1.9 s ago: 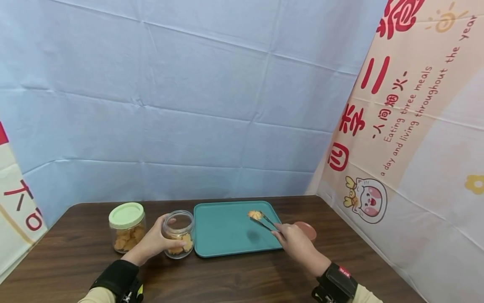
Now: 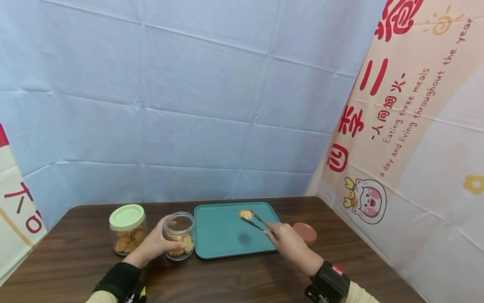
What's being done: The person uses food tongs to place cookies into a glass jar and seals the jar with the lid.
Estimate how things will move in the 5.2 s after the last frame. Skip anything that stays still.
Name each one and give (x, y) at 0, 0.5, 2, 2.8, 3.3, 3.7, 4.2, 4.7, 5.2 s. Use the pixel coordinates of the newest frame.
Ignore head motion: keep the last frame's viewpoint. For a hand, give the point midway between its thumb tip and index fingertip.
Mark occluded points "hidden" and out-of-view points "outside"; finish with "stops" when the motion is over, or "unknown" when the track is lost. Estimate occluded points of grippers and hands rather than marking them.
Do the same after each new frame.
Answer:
metal food tongs: (265, 228) (264, 228) (255, 225) (249, 223) (247, 225) (244, 224) (240, 224) (234, 225) (231, 226)
yellow swirl cookie: (247, 215) (245, 214) (236, 211) (230, 210) (227, 210) (225, 210) (219, 210) (214, 212) (209, 213)
right hand: (270, 229) (269, 229) (260, 225) (255, 225) (252, 225) (249, 225) (244, 225) (238, 226) (235, 227)

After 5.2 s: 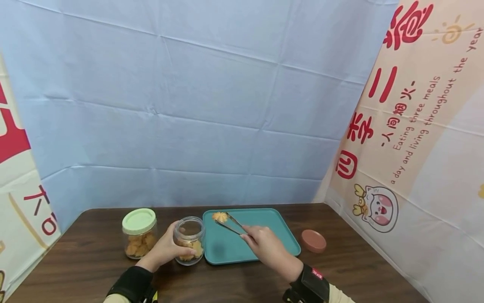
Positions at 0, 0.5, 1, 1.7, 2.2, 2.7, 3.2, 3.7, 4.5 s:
metal food tongs: (241, 231) (235, 232) (225, 235) (217, 239) (227, 236) (237, 235) (247, 234) (257, 236) (263, 236)
yellow swirl cookie: (220, 217) (214, 219) (203, 222) (195, 230) hidden hidden hidden hidden hidden
right hand: (246, 232) (239, 233) (230, 236) (221, 238) (229, 236) (239, 234) (250, 235) (260, 235) (268, 236)

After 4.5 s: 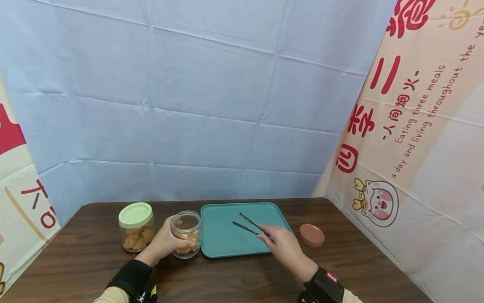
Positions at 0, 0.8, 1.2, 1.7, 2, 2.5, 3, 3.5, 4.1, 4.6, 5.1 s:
metal food tongs: (259, 231) (271, 233) (274, 233) (278, 234) (281, 235) (284, 236) (290, 236) (295, 240) (298, 244) (303, 247) (305, 246)
right hand: (264, 231) (276, 233) (279, 234) (282, 234) (286, 236) (289, 237) (294, 238) (300, 240) (302, 244) (306, 249) (308, 246)

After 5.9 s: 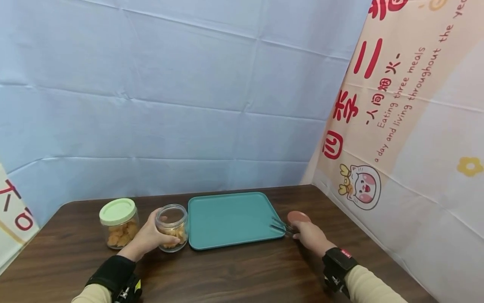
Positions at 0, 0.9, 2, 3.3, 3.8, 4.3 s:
round pink jar lid: (299, 220) (299, 220) (297, 217) (289, 211) (284, 211) (279, 211)
right hand: (298, 234) (300, 224) (296, 218) (288, 213) (283, 211) (278, 212)

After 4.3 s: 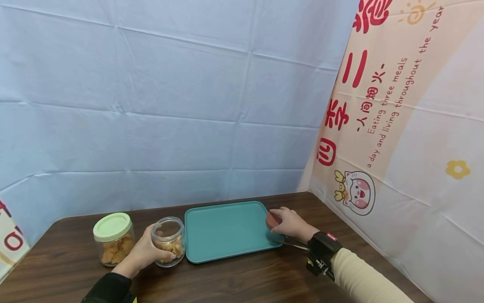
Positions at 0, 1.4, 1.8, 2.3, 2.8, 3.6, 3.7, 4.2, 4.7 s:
round pink jar lid: (278, 220) (262, 221) (255, 222) (248, 222) (242, 222) (235, 223) (234, 222) (229, 223) (226, 223)
right hand: (277, 221) (262, 223) (255, 224) (248, 224) (242, 224) (235, 225) (234, 225) (229, 224) (226, 225)

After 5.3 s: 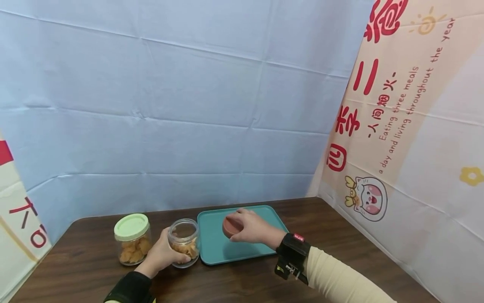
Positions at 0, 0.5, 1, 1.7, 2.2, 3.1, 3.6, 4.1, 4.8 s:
round pink jar lid: (234, 226) (228, 226) (220, 228) (206, 230) (201, 229) (183, 228) (181, 229) (182, 232) (181, 228)
right hand: (233, 227) (228, 228) (219, 230) (205, 232) (198, 233) (180, 232) stops

